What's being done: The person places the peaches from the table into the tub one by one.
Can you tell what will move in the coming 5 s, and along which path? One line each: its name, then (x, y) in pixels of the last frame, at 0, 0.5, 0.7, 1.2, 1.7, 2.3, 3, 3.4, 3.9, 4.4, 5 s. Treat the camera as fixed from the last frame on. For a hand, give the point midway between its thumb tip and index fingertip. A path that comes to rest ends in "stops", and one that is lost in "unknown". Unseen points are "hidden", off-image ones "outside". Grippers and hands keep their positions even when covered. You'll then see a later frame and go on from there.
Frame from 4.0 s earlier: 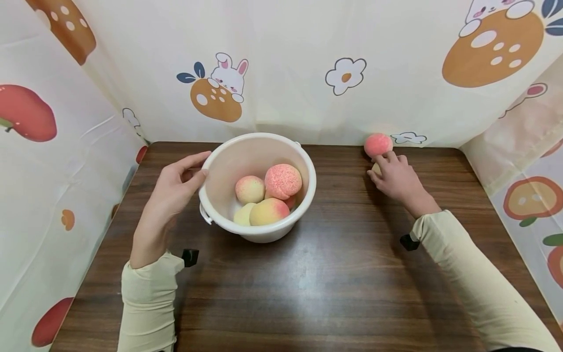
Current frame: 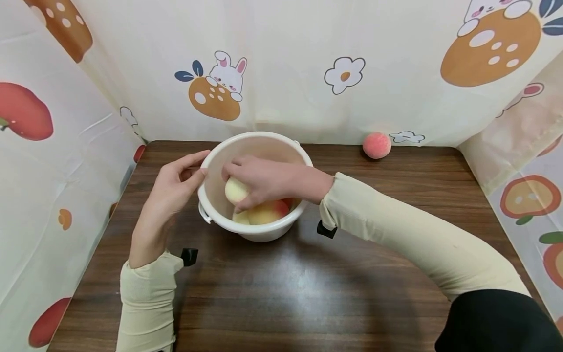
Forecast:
pale yellow peach with pink blush: (239, 190) (232, 202) (232, 203) (234, 205) (234, 205) (232, 198) stops
right hand: (230, 198) (224, 211) (226, 208) (229, 209) (231, 210) (229, 201) (228, 190) (237, 168) (270, 141) (312, 130) (343, 128)

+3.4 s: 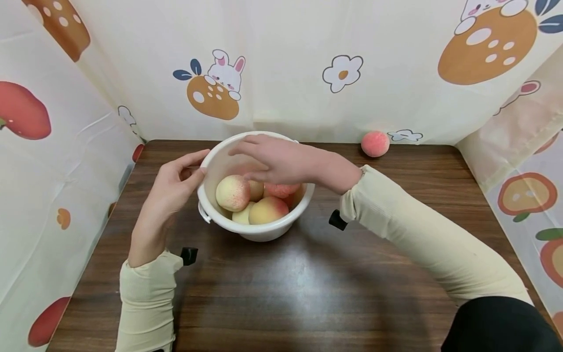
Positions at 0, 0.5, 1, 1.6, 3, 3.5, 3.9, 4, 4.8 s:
right hand: (235, 167) (269, 140) (310, 128) (342, 127) (367, 138) (362, 143) (362, 145) (362, 145) (358, 137)

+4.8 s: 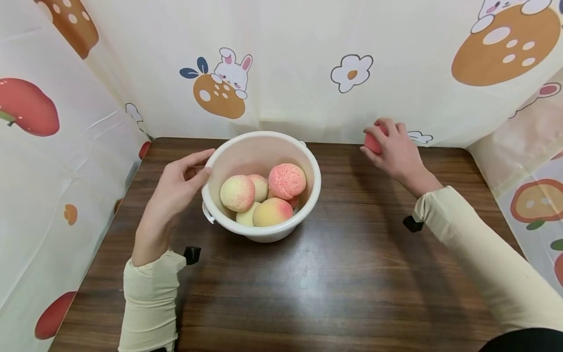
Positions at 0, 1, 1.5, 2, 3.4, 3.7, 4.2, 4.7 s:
pink peach: (377, 139) (349, 127) (314, 124) (275, 143) (255, 162) stops
right hand: (366, 139) (333, 128) (295, 126) (259, 144) (245, 168) (255, 150) (296, 147) (307, 153)

